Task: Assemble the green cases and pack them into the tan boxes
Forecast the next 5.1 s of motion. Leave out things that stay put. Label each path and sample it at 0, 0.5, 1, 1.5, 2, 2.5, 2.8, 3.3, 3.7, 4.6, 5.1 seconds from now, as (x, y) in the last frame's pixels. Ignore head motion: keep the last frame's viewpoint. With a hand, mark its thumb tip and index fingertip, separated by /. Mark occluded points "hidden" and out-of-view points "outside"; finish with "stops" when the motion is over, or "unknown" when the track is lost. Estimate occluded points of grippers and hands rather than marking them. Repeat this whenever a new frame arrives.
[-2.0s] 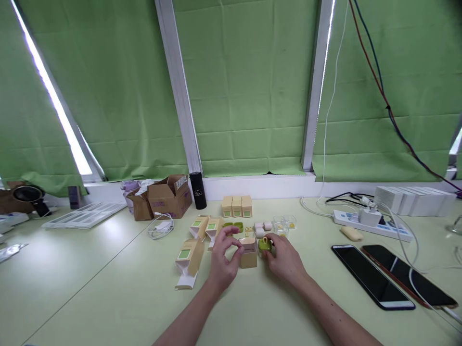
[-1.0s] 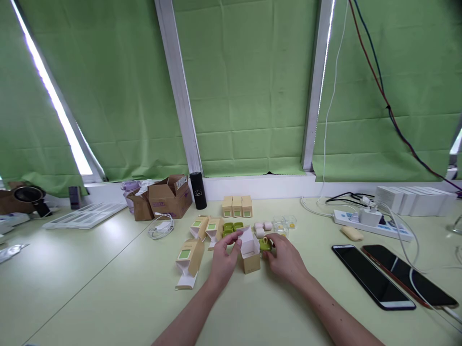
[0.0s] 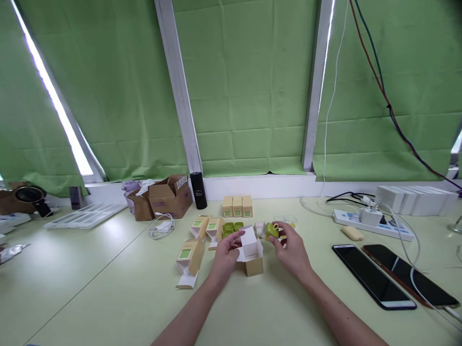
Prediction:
assembled green case with ring: (272, 232) (258, 237) (260, 237) (257, 248) (254, 256) stops
right hand: (272, 236)/(271, 226) (264, 246)/(260, 231) (266, 244)/(261, 230) (264, 255)/(258, 244) (262, 253)/(258, 255) (261, 250)/(257, 255) (260, 251)/(257, 258) (259, 254)/(255, 261) (260, 254)/(255, 261) (270, 239)/(266, 236) (268, 249)/(264, 236)

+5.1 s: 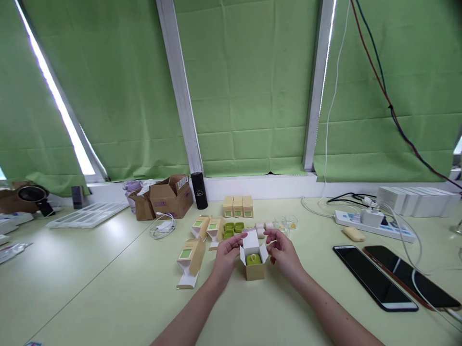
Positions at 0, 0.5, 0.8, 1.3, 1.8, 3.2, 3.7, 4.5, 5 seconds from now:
left hand: (243, 251)/(248, 235) (250, 248)/(248, 235) (252, 250)/(248, 237) (252, 252)/(246, 238) (251, 252)/(246, 238) (251, 251)/(245, 241) (251, 252)/(248, 250) (241, 251)/(243, 249) (247, 261)/(247, 262)
right hand: (268, 249)/(265, 236) (267, 250)/(264, 235) (268, 250)/(264, 235) (265, 251)/(263, 236) (259, 249)/(261, 237) (257, 251)/(259, 239) (257, 252)/(258, 240) (261, 255)/(261, 257) (264, 260)/(263, 262)

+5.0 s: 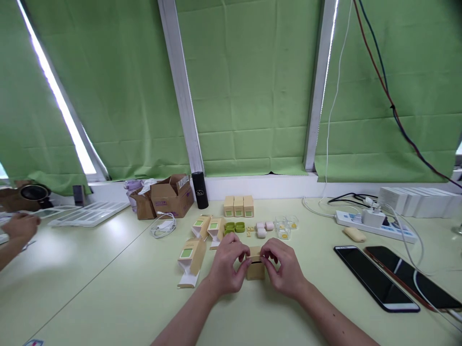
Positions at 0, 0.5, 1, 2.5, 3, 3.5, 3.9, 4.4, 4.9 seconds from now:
left hand: (248, 261)/(248, 262) (247, 263)/(247, 265) (249, 265)/(247, 269) (243, 248)/(247, 250) (241, 241)/(242, 257) (241, 240)/(247, 244) (242, 241)/(246, 250) (242, 243)/(245, 256) (242, 244)/(247, 257)
right hand: (265, 259)/(263, 261) (265, 261)/(265, 265) (267, 264)/(268, 268) (268, 268)/(264, 263) (268, 257)/(266, 251) (266, 262)/(266, 253) (269, 260)/(267, 249) (270, 250)/(267, 241) (271, 248)/(267, 240)

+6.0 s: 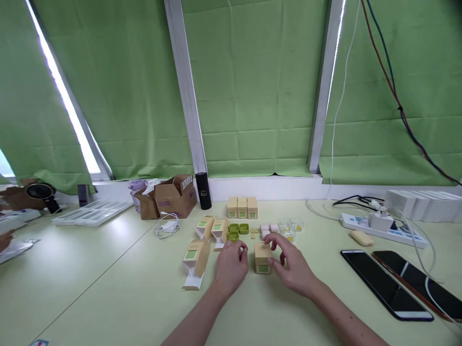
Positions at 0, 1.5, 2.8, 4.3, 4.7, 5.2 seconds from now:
tan cardboard box: (263, 259) (264, 211) hidden (263, 204) stops
green square case lid: (233, 236) (233, 236) (233, 236) (233, 236) (235, 239) (261, 252)
left hand: (241, 250)/(245, 253) (244, 255)/(249, 257) (247, 255)/(252, 256) (229, 242)/(231, 239) (231, 245)/(232, 248) (252, 263)/(256, 266)
right hand: (274, 261)/(266, 248) (271, 216)/(267, 210) unknown

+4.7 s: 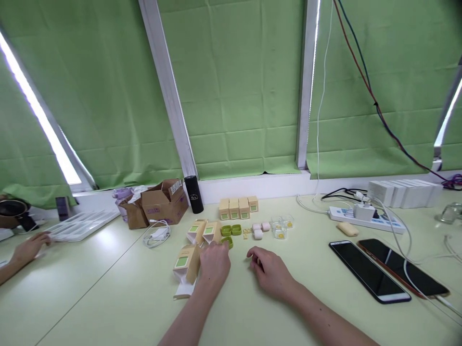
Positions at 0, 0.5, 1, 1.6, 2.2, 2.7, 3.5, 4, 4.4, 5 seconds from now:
green square case lid: (227, 242) (253, 253) (254, 250) (254, 250) (253, 248) (250, 246) (251, 247) (255, 248) (254, 252) (237, 237)
left hand: (223, 249)/(225, 252) (245, 266)/(249, 268) (246, 262)/(248, 243) (247, 262)/(247, 246) (244, 256)/(246, 243) (244, 252)/(243, 243) (242, 253)/(244, 252) (247, 256)/(247, 259) (251, 261)/(251, 243) (239, 243)/(235, 229)
right hand: (257, 265)/(249, 262) (259, 266)/(251, 246) (260, 260)/(253, 241) (260, 260)/(256, 241) (257, 254)/(256, 242) (256, 261)/(253, 237) (255, 255)/(252, 238) (260, 252)/(255, 243) (257, 250)/(253, 248) (258, 251)/(253, 251)

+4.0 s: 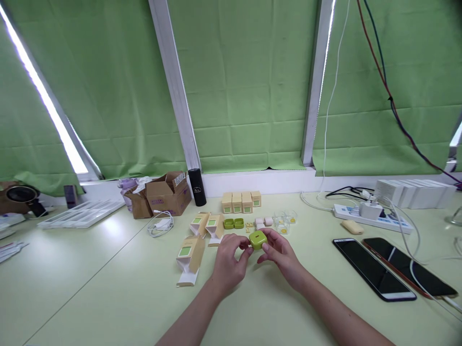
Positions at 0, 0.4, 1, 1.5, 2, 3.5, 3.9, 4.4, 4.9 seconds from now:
green square case lid: (258, 240) (257, 244) (240, 229) (241, 230) (241, 230) (248, 235) (248, 235) (252, 239) (254, 243)
small gold ring pin: hidden hidden hidden hidden hidden (267, 232) (265, 231) (261, 239) (261, 243)
left hand: (250, 247)/(249, 250) (253, 253)/(254, 235) (242, 235)/(238, 221) (240, 234)/(237, 221) (241, 235)/(237, 221) (249, 241)/(245, 227) (249, 242)/(245, 228) (253, 248)/(249, 231) (255, 251)/(253, 235)
right hand: (263, 243)/(258, 235) (260, 242)/(256, 240) (261, 244)/(255, 244) (257, 243)/(248, 238) (261, 246)/(252, 245) (272, 228)/(270, 235) (267, 234)/(266, 230) (261, 242)/(261, 239) (266, 246)/(256, 243)

